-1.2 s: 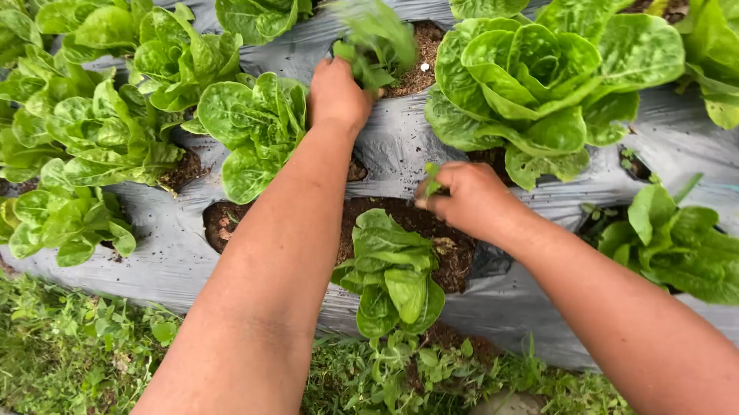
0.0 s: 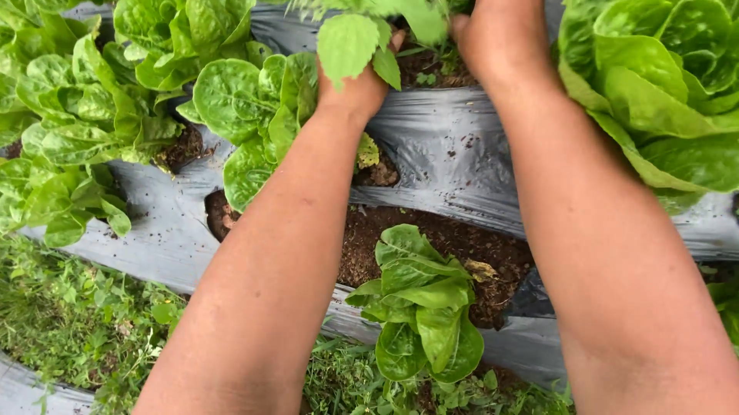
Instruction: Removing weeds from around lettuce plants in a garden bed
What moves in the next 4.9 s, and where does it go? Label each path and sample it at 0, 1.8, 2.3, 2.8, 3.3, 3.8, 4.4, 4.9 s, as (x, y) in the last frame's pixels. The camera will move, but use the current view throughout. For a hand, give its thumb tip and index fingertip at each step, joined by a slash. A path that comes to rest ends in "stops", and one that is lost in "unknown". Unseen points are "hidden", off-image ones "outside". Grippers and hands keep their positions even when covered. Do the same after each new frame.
broad-leaved weed bunch: (369, 35) (456, 30) (358, 24) (258, 35) (579, 354) outside stops
bunch of grassy weeds: hidden hidden hidden hidden hidden hidden (714, 304) outside
left hand: (401, 35)/(376, 24) (406, 51)/(413, 34) (368, 23)/(379, 17) outside (565, 350)/(530, 274) outside/(699, 412) (650, 351)/(673, 314) (653, 346)/(668, 318)
right hand: (450, 20)/outside (488, 18)/(495, 13) (449, 81)/(408, 62) unknown

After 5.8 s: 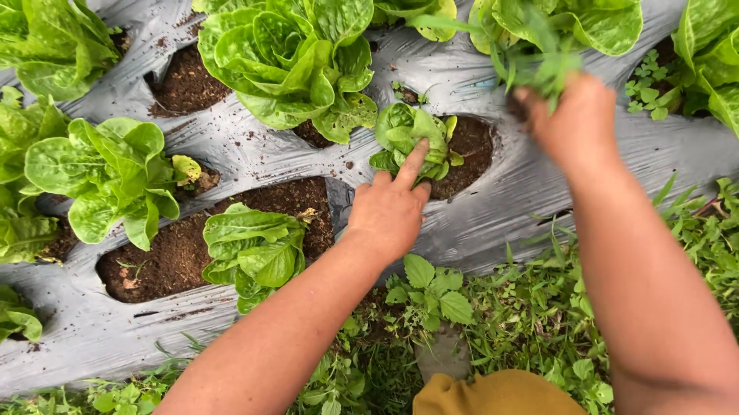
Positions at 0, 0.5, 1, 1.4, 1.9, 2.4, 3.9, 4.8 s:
bunch of grassy weeds: (537, 63) (525, 39) (506, 55) (572, 117) hidden hidden hidden hidden
tuft of small weed sprouts: hidden hidden hidden hidden hidden (422, 142) (414, 142) (413, 62)
left hand: (408, 212)/(421, 196) (414, 214)/(421, 197) (413, 215)/(422, 199) (423, 221)/(425, 195) (444, 220)/(448, 199) (485, 260)/(494, 256) (489, 264)/(489, 265) (486, 265)/(483, 267)
right hand: (515, 97)/(520, 99) (511, 45)/(521, 46) (489, 94)/(527, 72) (532, 163)/(535, 167) (483, 143)/(483, 131) (447, 146)/(458, 125) (429, 153)/(426, 139) (424, 95)/(426, 73)

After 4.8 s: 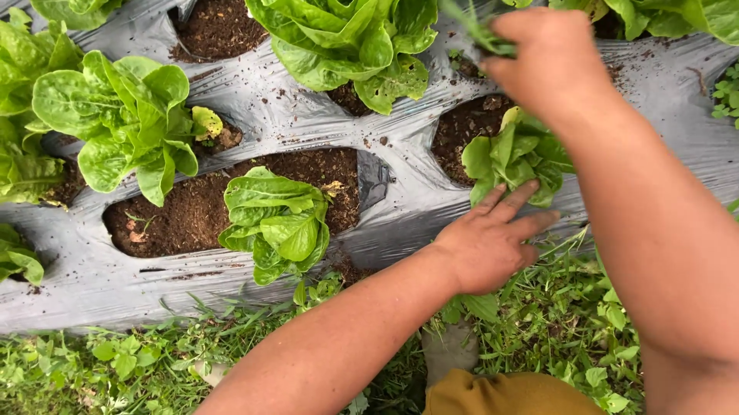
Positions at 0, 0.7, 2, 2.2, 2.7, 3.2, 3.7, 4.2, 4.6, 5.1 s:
tuft of small weed sprouts: (479, 29) (463, 75) hidden hidden hidden hidden hidden hidden hidden hidden
left hand: (526, 265)/(518, 266) (454, 224)/(473, 192) (487, 119)/(485, 112) (466, 153)/(475, 125) (479, 186)/(451, 110) (449, 201)/(438, 182) (463, 193)/(441, 164) (474, 191)/(445, 158) (474, 189)/(440, 165) (490, 204)/(458, 126)
right hand: (485, 70)/(492, 44) (510, 86)/(474, 69) (502, 189)/(495, 187) (506, 189)/(495, 186) (566, 138)/(592, 113) (532, 93)/(550, 68) (535, 124)/(542, 80) (535, 141)/(542, 87) (531, 143)/(540, 88) (532, 150)/(533, 99)

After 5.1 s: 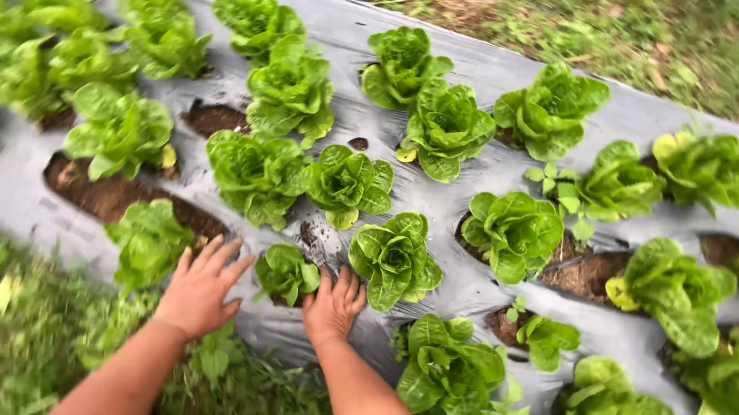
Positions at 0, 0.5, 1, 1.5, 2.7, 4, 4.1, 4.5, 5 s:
small dark green weed clump: (401, 342) (401, 342) (401, 342) (401, 342) (401, 342) (401, 342) (401, 342) (427, 335) (417, 331)
left hand: (245, 303)/(258, 255) (373, 276)/(370, 271) (395, 245)/(401, 255) (390, 242)/(395, 250) (391, 242)/(398, 248) (377, 304)/(381, 297) (380, 312)/(389, 305) stops
right hand: (310, 296)/(325, 270) (314, 297)/(326, 275) (375, 275)/(377, 263) (401, 284)/(406, 281) (398, 274)/(407, 273) (384, 355)/(409, 343) (387, 343)/(416, 328) (426, 339)/(438, 337) (419, 334)/(421, 327)

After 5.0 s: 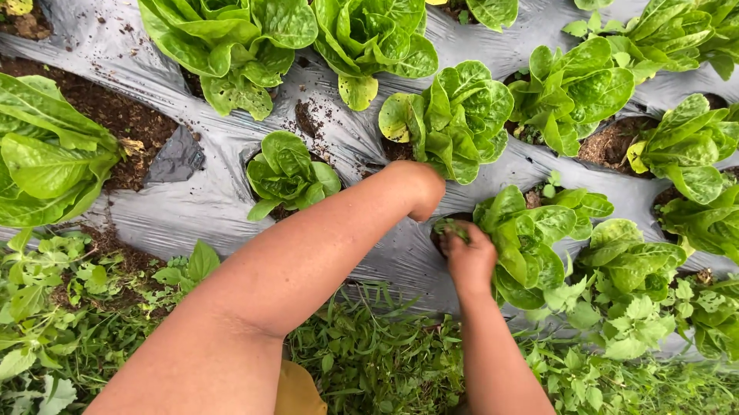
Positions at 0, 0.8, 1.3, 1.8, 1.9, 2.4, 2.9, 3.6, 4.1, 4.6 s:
small dark green weed clump: (450, 229) (442, 226) (427, 311) hidden hidden hidden hidden hidden hidden hidden
pale green leafy weed: (563, 300) (563, 300) (563, 300) (563, 300) (563, 300) (560, 272) (528, 259) (429, 371) (389, 349) (389, 349)
left hand: (417, 213)/(420, 205) (420, 215)/(423, 209) (415, 216)/(420, 210) (446, 232)/(448, 224) (469, 259)/(469, 251) (447, 225)/(496, 228) (446, 225)/(493, 229) (573, 226)/(560, 169) (422, 368)/(475, 327) (437, 371)/(471, 325)
right hand: (449, 233)/(451, 224) (430, 228)/(436, 220) (418, 321)/(418, 302) (443, 320)/(437, 313) (436, 371)/(432, 352) (480, 286)/(498, 274) (503, 260)/(499, 260) (475, 381)/(468, 355) (516, 246)/(515, 230) (527, 252)/(516, 244)

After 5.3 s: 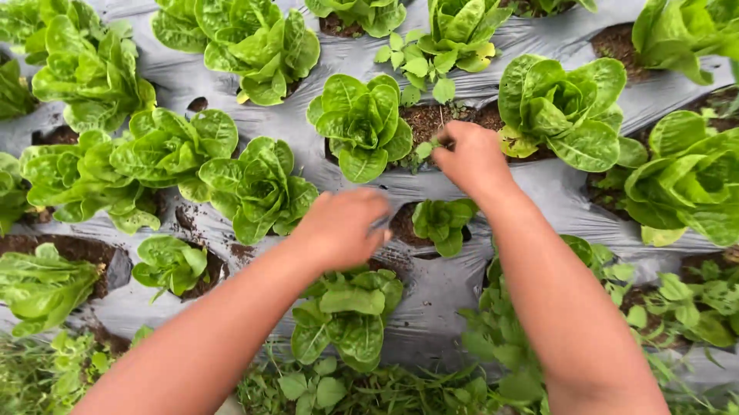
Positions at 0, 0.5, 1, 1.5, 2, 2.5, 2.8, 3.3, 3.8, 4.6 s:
small round-leaved weed seedlings: (423, 151) (407, 123) (396, 130) (377, 160) (384, 150) (392, 199) (399, 233) (410, 299) hidden hidden
left hand: (379, 233)/(385, 218) (342, 156)/(355, 110) (340, 135)/(371, 102) (351, 137)/(378, 103) (347, 144)/(376, 106) (352, 153)/(377, 106) (350, 146)/(367, 109) (360, 174)/(387, 136) (420, 201)/(436, 156) (266, 239)/(257, 196)
right hand: (434, 154)/(438, 144) (403, 140)/(410, 136) (386, 145)/(391, 145) (387, 172)/(385, 159) (375, 163)/(390, 161) (366, 167)/(362, 170) (351, 162)/(347, 163) (403, 320)/(403, 325) (622, 344)/(618, 302) (314, 207)/(298, 176)

